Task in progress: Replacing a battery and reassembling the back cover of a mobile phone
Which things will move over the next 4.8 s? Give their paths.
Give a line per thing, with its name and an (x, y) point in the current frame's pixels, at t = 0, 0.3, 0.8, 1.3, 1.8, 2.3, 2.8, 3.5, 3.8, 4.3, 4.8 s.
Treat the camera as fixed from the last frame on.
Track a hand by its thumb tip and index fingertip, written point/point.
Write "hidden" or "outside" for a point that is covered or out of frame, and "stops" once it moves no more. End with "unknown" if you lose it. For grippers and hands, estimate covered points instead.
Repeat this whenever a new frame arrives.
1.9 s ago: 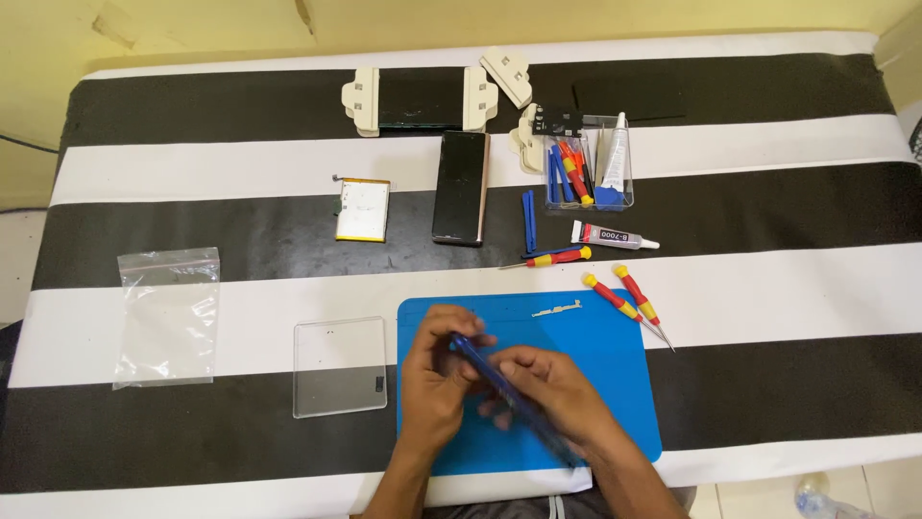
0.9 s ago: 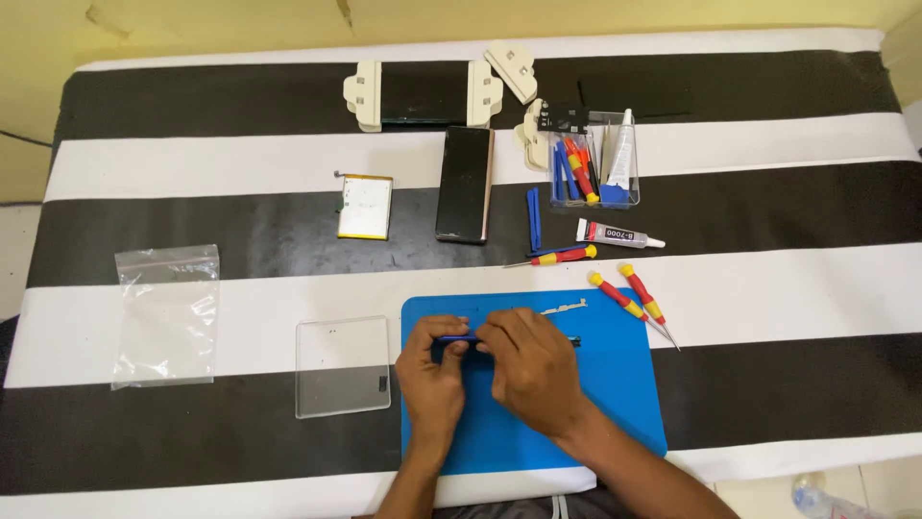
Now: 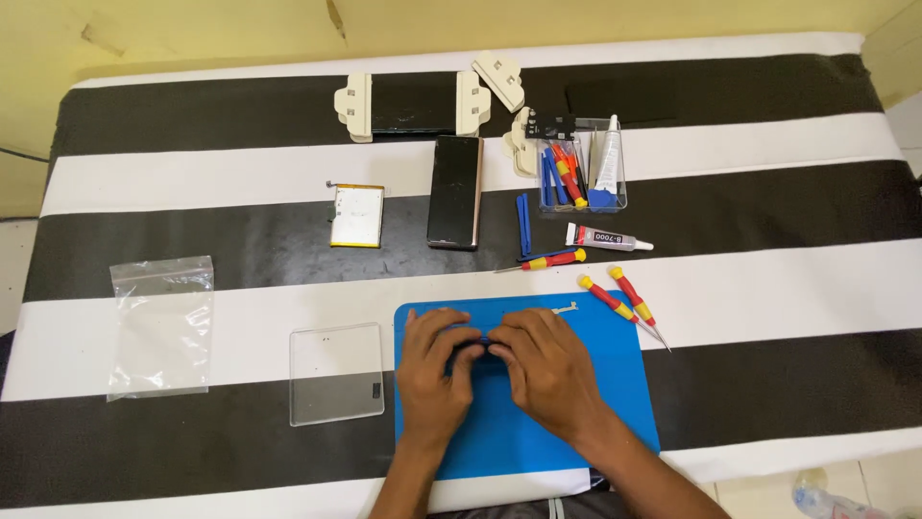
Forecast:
blue smartphone: (493, 342) (495, 343) (495, 345) (509, 344) (499, 342) (490, 343) (518, 345) (528, 347) (515, 375) (551, 451) (544, 458)
left hand: (472, 341)/(472, 330) (479, 337)/(482, 337) (470, 343)/(483, 338) (485, 335)/(498, 339) (455, 340)/(455, 329) (451, 344)/(466, 335) (502, 349)/(497, 324) (490, 340)/(504, 341) (470, 369)/(479, 365) (502, 437)/(504, 425) (496, 449)/(524, 444)
right hand: (496, 341)/(492, 334) (503, 339)/(501, 333) (512, 345)/(506, 340) (528, 344)/(526, 338) (508, 347)/(509, 333) (485, 338)/(483, 339) (551, 348)/(553, 338) (554, 361)/(565, 337) (557, 387)/(564, 372) (602, 423)/(605, 404) (559, 485)/(568, 455)

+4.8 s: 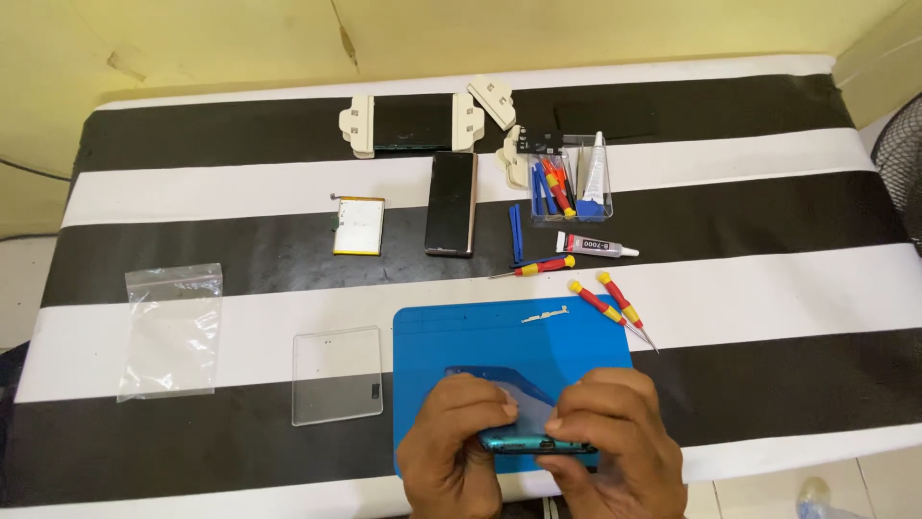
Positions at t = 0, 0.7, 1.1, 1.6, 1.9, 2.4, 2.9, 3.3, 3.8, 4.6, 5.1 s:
blue smartphone: (530, 430) (514, 411) (508, 391) (522, 351) (505, 343) (499, 344) (515, 333) (524, 337) (515, 338) (532, 370) (494, 355)
left hand: (485, 419)/(512, 418) (487, 408)/(500, 401) (475, 385)/(487, 378) (472, 355)/(468, 324) (463, 344)/(473, 336) (465, 349)/(475, 343) (476, 339)/(479, 322) (485, 334)/(497, 335) (484, 340)/(495, 334) (518, 361)/(522, 349) (461, 339)/(471, 353)
right hand: (543, 453)/(552, 428) (529, 426)/(539, 399) (525, 397)/(533, 384) (511, 349)/(509, 343) (512, 348)/(513, 328) (523, 337)/(515, 336) (552, 342)/(548, 326) (554, 332)/(547, 330) (530, 335)/(526, 332) (557, 356)/(558, 353) (521, 365)/(526, 347)

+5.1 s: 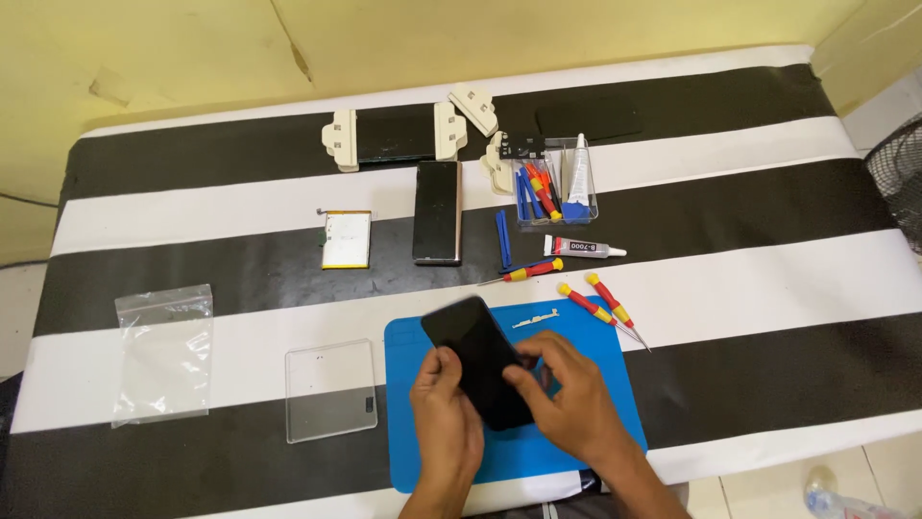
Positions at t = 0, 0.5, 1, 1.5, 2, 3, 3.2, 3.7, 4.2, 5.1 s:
blue smartphone: (481, 362) (478, 361) (485, 390) (464, 382) (464, 389) (456, 367) (438, 360) (469, 367) (455, 354) (424, 351)
left hand: (449, 347)/(459, 361) (445, 348)/(461, 347) (425, 343)/(470, 307) (408, 319)/(463, 297) (417, 327)/(475, 305) (429, 329)/(456, 292) (409, 321)/(438, 300) (402, 341)/(475, 321) (387, 349)/(423, 296) (393, 344)/(385, 313)
right hand: (508, 371)/(512, 352) (508, 368)/(508, 356) (508, 367)/(502, 373) (546, 332)/(544, 324) (545, 322)/(543, 313) (503, 390)/(494, 370) (506, 379)/(502, 379) (535, 336)/(528, 324) (527, 331)/(530, 331) (497, 379)/(483, 359)

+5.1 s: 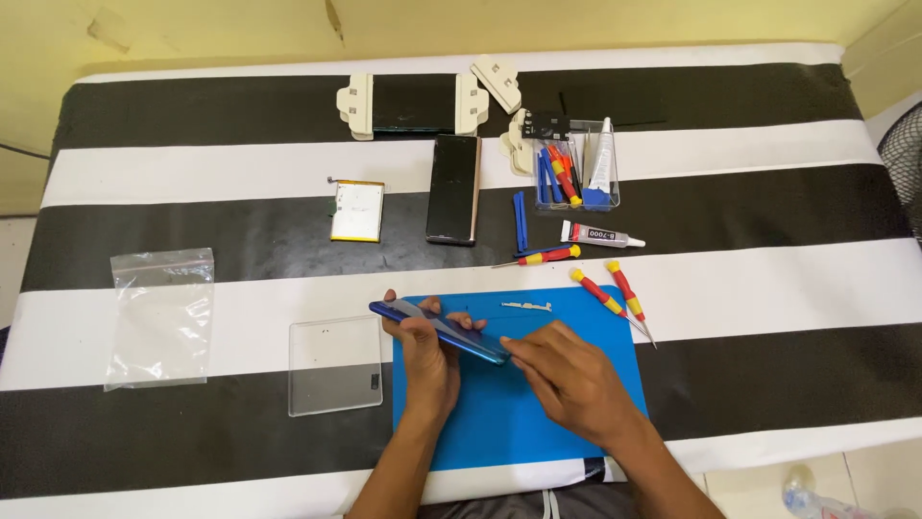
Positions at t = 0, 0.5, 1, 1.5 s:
left hand: (407, 321)/(397, 288) (427, 305)/(391, 291) (447, 307)/(379, 287) (420, 301)/(370, 283)
right hand: (515, 363)/(504, 341) (502, 366)/(493, 343) (503, 373)/(482, 348) (546, 251)/(541, 246)

